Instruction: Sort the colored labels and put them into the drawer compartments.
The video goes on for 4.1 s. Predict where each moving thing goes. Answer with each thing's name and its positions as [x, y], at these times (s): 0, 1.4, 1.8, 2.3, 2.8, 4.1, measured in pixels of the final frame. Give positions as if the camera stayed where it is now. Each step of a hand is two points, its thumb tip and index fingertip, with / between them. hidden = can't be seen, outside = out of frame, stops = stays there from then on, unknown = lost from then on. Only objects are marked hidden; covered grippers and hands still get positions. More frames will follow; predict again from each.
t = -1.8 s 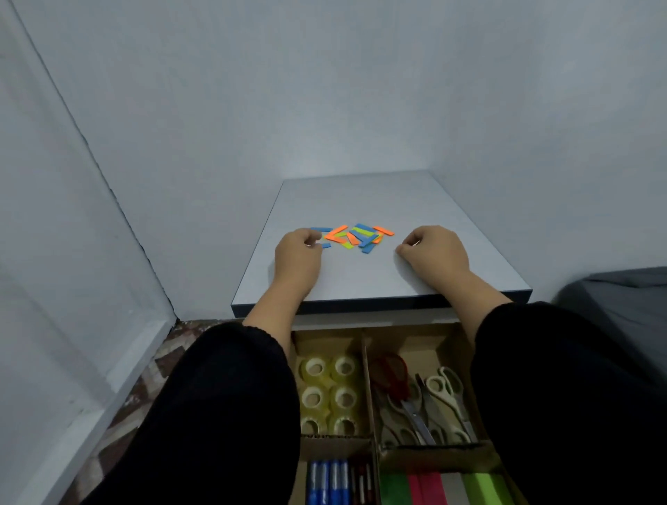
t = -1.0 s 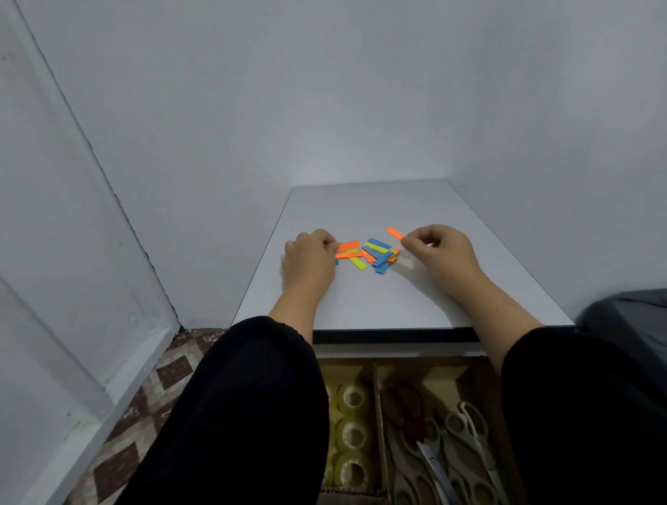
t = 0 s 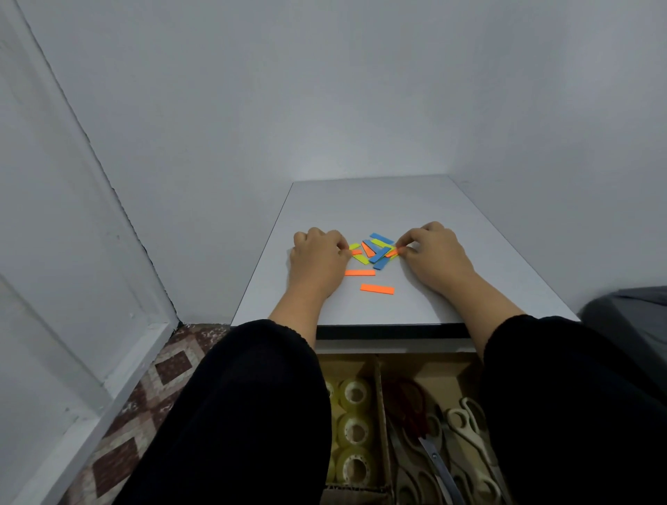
orange label strip: [354, 252] [362, 279] [362, 279] [362, 279] [362, 279] [355, 273]
orange label strip: [394, 252] [399, 240] [391, 265] [390, 258] [393, 274] [379, 277]
orange label strip: [368, 250] [358, 252] [359, 252] [350, 239] [363, 267] [357, 272]
left hand: [347, 242]/[345, 244] [346, 238]/[344, 240] [352, 236]/[345, 240] [333, 227]/[329, 237] [342, 260]/[348, 271] [356, 271]/[355, 267]
right hand: [404, 242]/[397, 241] [416, 239]/[410, 240] [397, 255]/[396, 261] [398, 247]/[397, 254] [399, 263]/[400, 273] [393, 273]/[391, 272]

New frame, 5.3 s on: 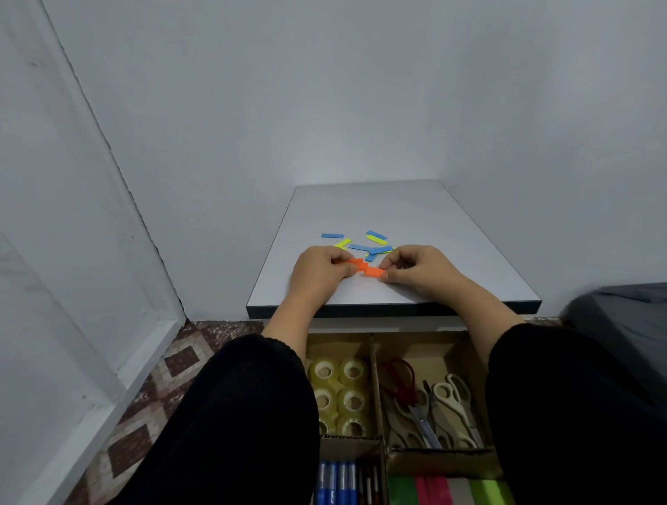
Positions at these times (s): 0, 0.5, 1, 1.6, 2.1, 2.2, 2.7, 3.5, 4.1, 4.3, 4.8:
orange label strip: [374, 273] [397, 320] [496, 500] outside outside outside outside outside outside outside outside
orange label strip: [360, 264] [379, 311] [391, 413] [464, 473] hidden hidden hidden hidden hidden hidden hidden
orange label strip: [360, 266] [382, 312] [394, 414] [465, 474] hidden hidden hidden hidden hidden hidden hidden
orange label strip: [374, 272] [394, 313] hidden hidden hidden hidden hidden hidden hidden hidden hidden
orange label strip: [360, 263] [381, 312] [393, 414] [466, 476] hidden hidden hidden hidden hidden hidden hidden
left hand: [355, 262]/[353, 256] [379, 318]/[382, 311] [396, 421]/[399, 410] [466, 478]/[475, 473] outside [489, 504]/outside [411, 479]/[435, 477] [409, 470]/[426, 470] stops
right hand: [379, 276]/[379, 270] [404, 318]/[399, 317] [496, 479]/[495, 485] [528, 477]/[523, 483] [538, 472]/[536, 488] [536, 483]/[535, 491] outside outside/[488, 500] outside/[462, 480] outside/[454, 484] outside/[445, 477]

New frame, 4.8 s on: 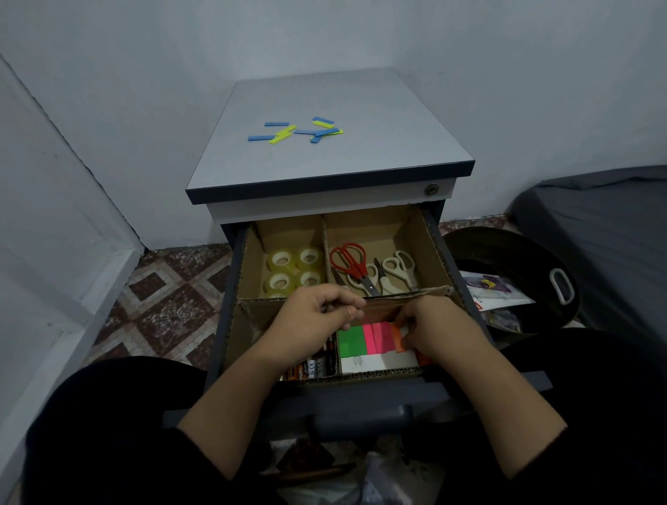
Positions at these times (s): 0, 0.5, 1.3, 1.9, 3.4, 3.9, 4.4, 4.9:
orange label strip: hidden hidden hidden hidden hidden hidden [418, 343] [346, 362]
left hand: [351, 308]/[365, 304] [352, 309]/[367, 304] [351, 308]/[366, 303] [351, 308]/[365, 303] [349, 303]/[361, 298] [348, 301]/[360, 296] [333, 288]/[346, 282] [324, 281]/[335, 275]
right hand: [402, 344]/[388, 320] [417, 323]/[405, 319] [427, 321]/[425, 325] [430, 318]/[427, 326] [434, 317]/[427, 320] [433, 322]/[425, 325] [414, 317]/[410, 328] [354, 345]/[344, 345]

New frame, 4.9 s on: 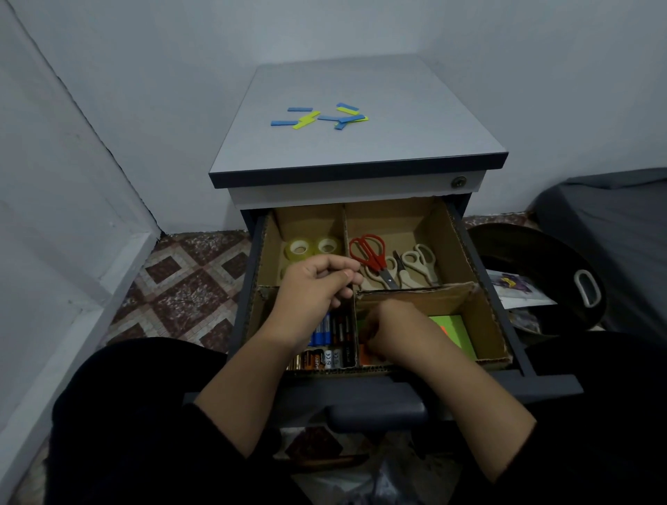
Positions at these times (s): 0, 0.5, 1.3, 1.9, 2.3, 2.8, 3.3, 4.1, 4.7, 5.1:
right hand: [373, 337]/[363, 337] [409, 321]/[406, 327] [450, 313]/[443, 321] [426, 320]/[417, 328] [421, 340]/[402, 313] [444, 334]/[444, 337] [425, 346]/[431, 325] [442, 329]/[442, 332] [448, 322]/[445, 325] [452, 323]/[447, 324]

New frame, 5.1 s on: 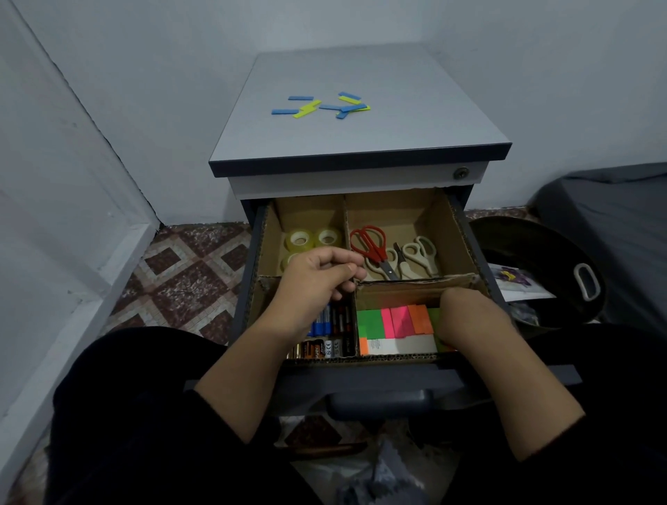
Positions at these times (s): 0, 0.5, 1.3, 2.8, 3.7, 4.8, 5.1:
left hand: [351, 266]/[362, 261] [352, 266]/[364, 261] [351, 265]/[364, 261] [351, 266]/[362, 261] [352, 266]/[364, 261] [391, 318]/[399, 322] [394, 318]/[402, 323]
right hand: [451, 314]/[446, 316] [393, 323]/[389, 326] [380, 345]/[363, 336] [433, 319]/[410, 304] [399, 331]/[385, 305] [408, 320]/[397, 306] [394, 328]/[388, 314]

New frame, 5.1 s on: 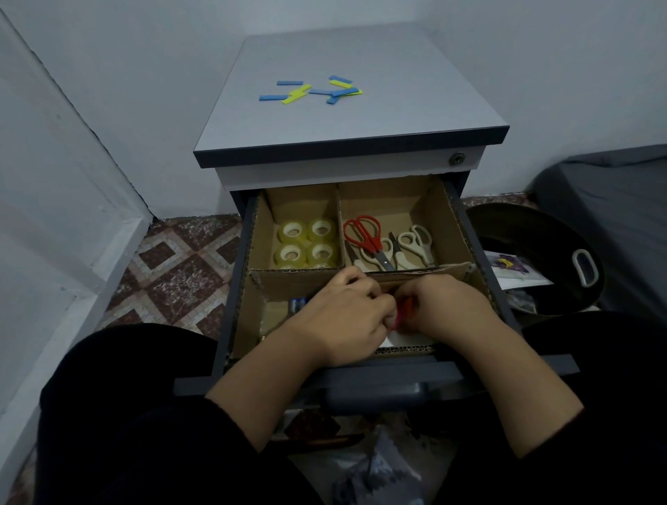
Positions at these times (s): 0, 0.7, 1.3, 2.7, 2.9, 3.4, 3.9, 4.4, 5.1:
blue label strip: [273, 98] [273, 98] [273, 98] [273, 98] [273, 98] [273, 98] [280, 100] [287, 103] [324, 99]
blue label strip: [344, 93] [344, 93] [344, 93] [344, 93] [344, 93] [344, 93] [344, 93] [342, 71] [335, 105]
left hand: [388, 310]/[397, 315] [394, 316]/[401, 315] [399, 322]/[405, 315] [397, 311]/[405, 309] [390, 287]/[398, 293] [318, 127]/[329, 124] [277, 87]/[279, 76] [265, 102]/[274, 109] [317, 92]/[317, 93]
right hand: [389, 320]/[384, 305] [396, 313]/[388, 300] [409, 312]/[398, 294] [421, 298]/[408, 293] [409, 287]/[399, 287] [369, 139]/[360, 144] [360, 87]/[354, 80] [348, 75]/[350, 78] [363, 85]/[353, 87]

